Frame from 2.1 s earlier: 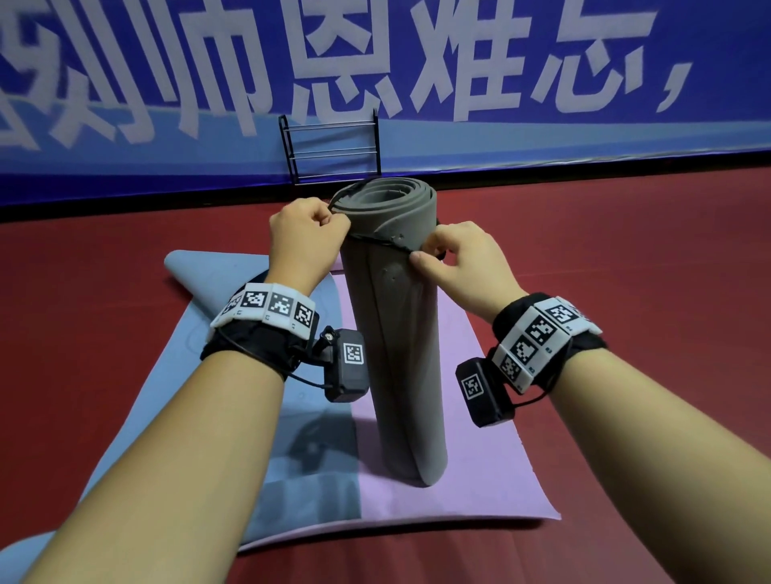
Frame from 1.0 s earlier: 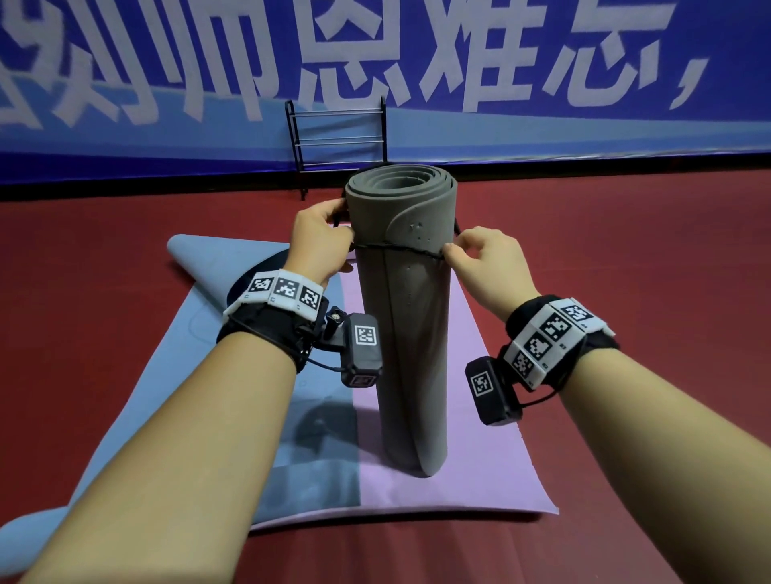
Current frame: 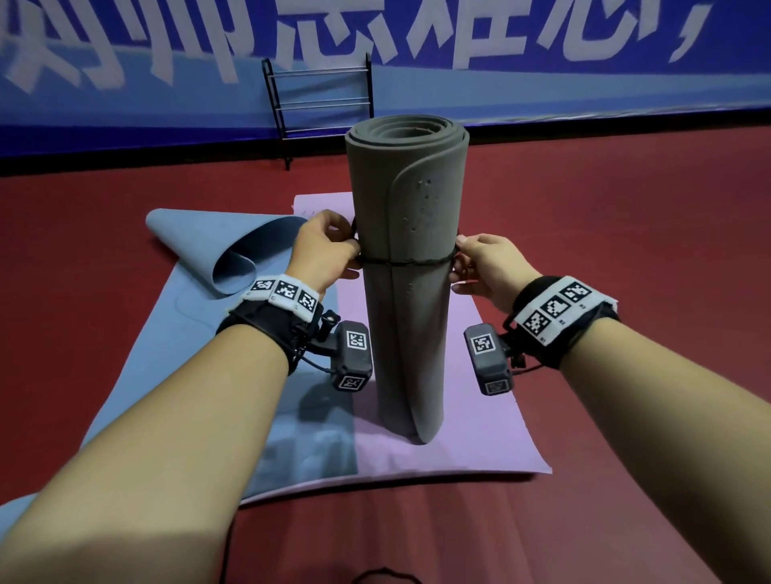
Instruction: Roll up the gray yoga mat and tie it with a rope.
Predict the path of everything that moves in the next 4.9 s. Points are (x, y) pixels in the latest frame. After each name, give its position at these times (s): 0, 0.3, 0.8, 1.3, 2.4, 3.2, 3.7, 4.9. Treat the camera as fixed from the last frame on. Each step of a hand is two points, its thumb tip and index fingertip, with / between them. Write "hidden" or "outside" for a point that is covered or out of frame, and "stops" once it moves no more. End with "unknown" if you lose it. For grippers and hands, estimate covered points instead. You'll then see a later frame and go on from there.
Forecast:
rolled gray yoga mat: (408, 275) (408, 275) (408, 275) (428, 277) (418, 245) (373, 262) (261, 269) outside
black rope loop: (407, 261) (407, 278) (416, 337) (422, 318) (403, 277) (363, 331) (252, 396) outside
left hand: (349, 249)/(350, 234) (353, 268)/(354, 259) (367, 317)/(373, 313) (402, 329)/(387, 286) (415, 291)/(377, 214) (374, 338)/(351, 290) (287, 395)/(227, 352) outside
right hand: (454, 236)/(455, 248) (451, 278)/(451, 285) (469, 337)/(464, 344) (463, 301)/(457, 289) (464, 259)/(481, 234) (450, 290)/(463, 275) (357, 297)/(372, 279) outside/(206, 548)

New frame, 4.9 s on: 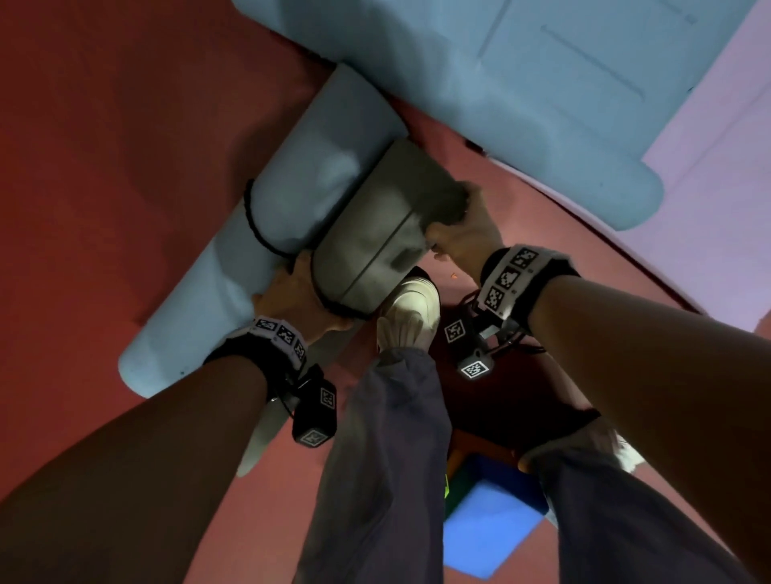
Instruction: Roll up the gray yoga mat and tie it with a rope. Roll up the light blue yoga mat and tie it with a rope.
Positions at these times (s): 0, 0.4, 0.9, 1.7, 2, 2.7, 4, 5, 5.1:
rolled gray yoga mat: (355, 265) (348, 259) (362, 287) (418, 245) stops
light blue yoga mat: (530, 66) (530, 66) (530, 66) outside outside outside outside (715, 144) (711, 146)
left hand: (362, 324)/(311, 255) (342, 326)/(291, 256) (409, 245)/(376, 203) (556, 184)/(535, 103) (672, 165)/(651, 78) (632, 241)/(663, 162) (665, 298)/(672, 286) (633, 290)/(613, 274) (612, 297)/(608, 275)
right hand: (425, 232)/(451, 190) (407, 243)/(439, 199) (536, 224)/(551, 191) (693, 188)/(722, 179) outside outside (759, 317)/(763, 306) (717, 294)/(722, 278) (715, 299)/(726, 276)

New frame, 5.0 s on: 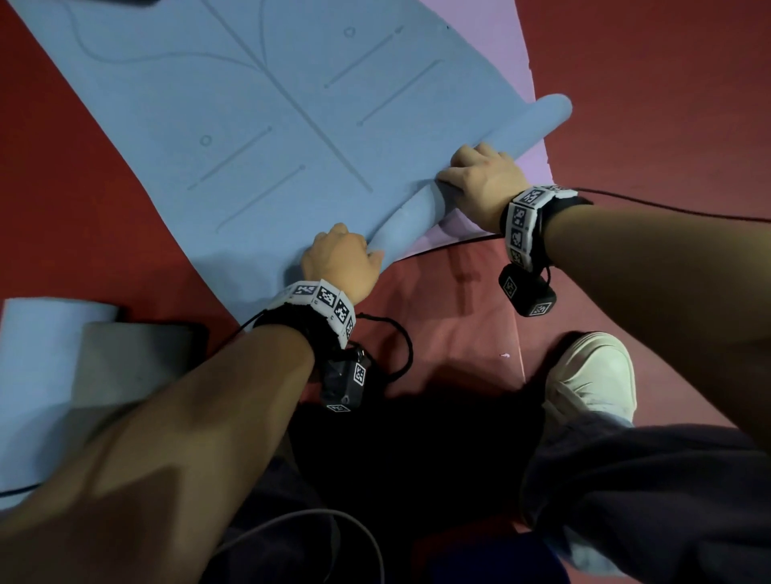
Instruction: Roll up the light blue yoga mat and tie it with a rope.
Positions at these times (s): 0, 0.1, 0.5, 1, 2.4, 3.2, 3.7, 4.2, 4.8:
light blue yoga mat: (307, 126) (307, 130) (307, 137) (314, 144) (320, 155) (323, 151) (326, 154) (324, 155) (319, 143)
left hand: (377, 249)/(362, 253) (374, 269)/(360, 257) (357, 273)/(350, 247) (353, 275)/(356, 252) (364, 277)/(372, 267) (360, 271)/(361, 264) (358, 268)/(359, 264) (355, 264)/(357, 267) (360, 272)/(353, 261)
right hand: (457, 194)/(447, 182) (462, 198)/(447, 178) (473, 193)/(444, 173) (483, 190)/(459, 179) (470, 182)/(454, 182) (475, 182)/(462, 183) (471, 191)/(464, 192) (466, 191)/(454, 185) (470, 183)/(456, 172)

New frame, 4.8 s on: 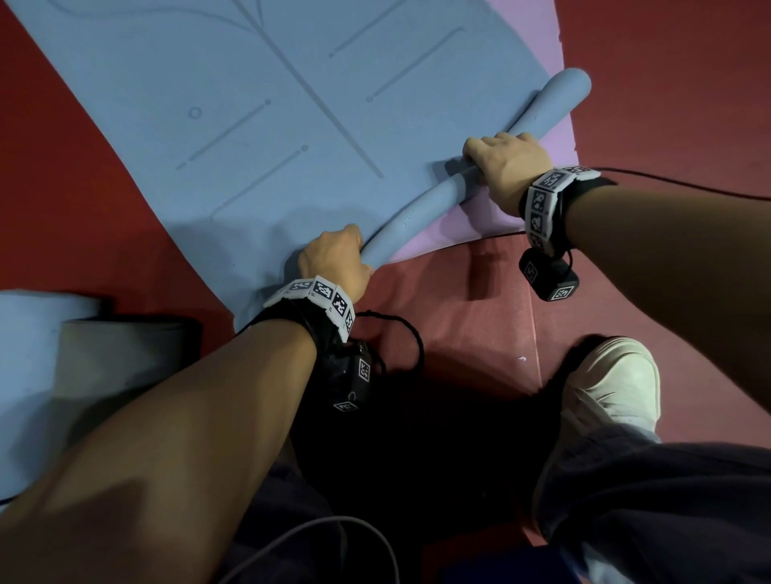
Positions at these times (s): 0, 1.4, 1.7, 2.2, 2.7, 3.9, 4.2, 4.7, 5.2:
light blue yoga mat: (325, 120) (316, 109) (314, 97) (308, 87) (300, 86) (293, 75) (285, 70) (274, 68) (273, 61)
left hand: (368, 267)/(360, 254) (356, 252)/(347, 238) (342, 243)/(345, 227) (327, 226)/(333, 212) (322, 220)/(321, 219) (314, 208)/(314, 204) (302, 203)/(311, 184) (310, 193)/(305, 171) (301, 180)/(307, 170)
right hand: (491, 171)/(476, 158) (471, 155)/(453, 136) (472, 144)/(459, 142) (462, 159)/(450, 142) (451, 157)/(440, 139) (423, 168)/(411, 140) (416, 151)/(398, 125) (389, 125)/(392, 132) (386, 170)/(364, 113)

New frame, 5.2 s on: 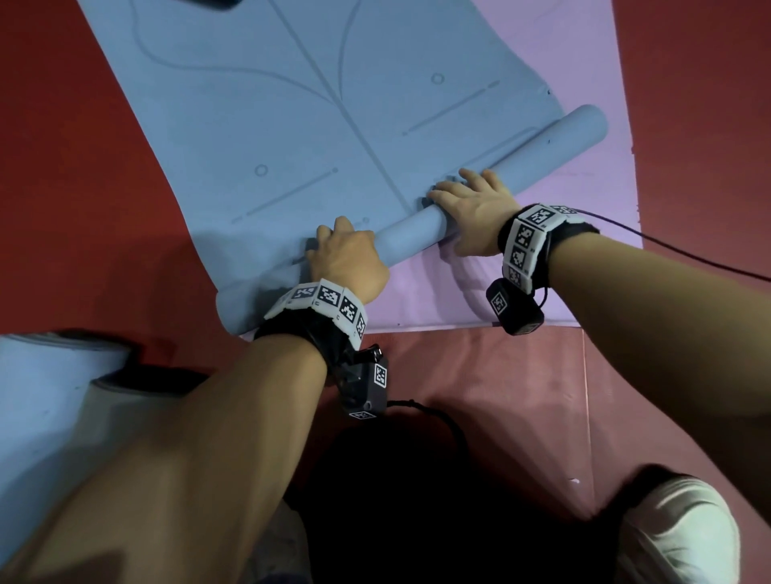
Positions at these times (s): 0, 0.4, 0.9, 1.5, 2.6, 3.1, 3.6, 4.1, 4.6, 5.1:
light blue yoga mat: (355, 142) (353, 138) (325, 98) (415, 160) (430, 215) (428, 211) (427, 213) (428, 208) (422, 204) (416, 200)
left hand: (364, 259)/(368, 246) (347, 267)/(365, 230) (351, 238)/(367, 199) (462, 383)/(467, 335) (447, 385)/(447, 340) (441, 366)/(444, 330) (451, 375)/(442, 328) (438, 346)/(438, 313) (420, 318)/(433, 304) (429, 336)/(426, 297)
right hand: (448, 255)/(432, 196) (439, 243)/(428, 198) (475, 187)/(466, 136) (578, 308)/(566, 255) (538, 334)/(528, 298) (542, 321)/(531, 283) (541, 310)/(533, 285) (528, 296)/(529, 290) (530, 298)/(515, 271) (514, 275)/(501, 260)

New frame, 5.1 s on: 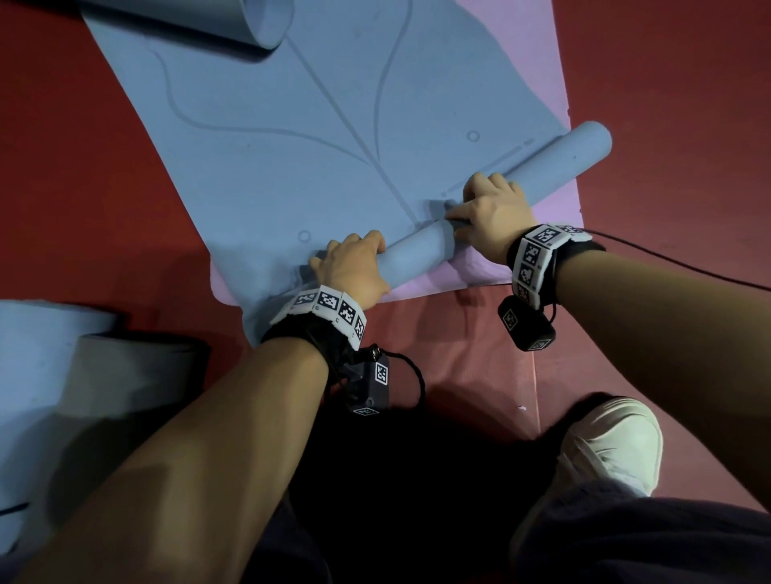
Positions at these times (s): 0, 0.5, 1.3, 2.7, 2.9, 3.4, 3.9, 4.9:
light blue yoga mat: (364, 163) (365, 158) (351, 141) (332, 127) (335, 128) (331, 120) (331, 113) (390, 168)
left hand: (384, 285)/(380, 251) (371, 263)/(375, 238) (369, 257)/(358, 227) (349, 224)/(333, 186) (344, 214)/(333, 188) (341, 206)/(333, 171) (335, 224)/(333, 174) (409, 351)/(394, 298)
right hand: (458, 227)/(448, 216) (456, 227)/(454, 216) (439, 202)/(444, 191) (428, 199)/(408, 146) (422, 210)/(403, 147) (403, 202)/(394, 145) (402, 199)/(399, 150) (485, 310)/(473, 257)

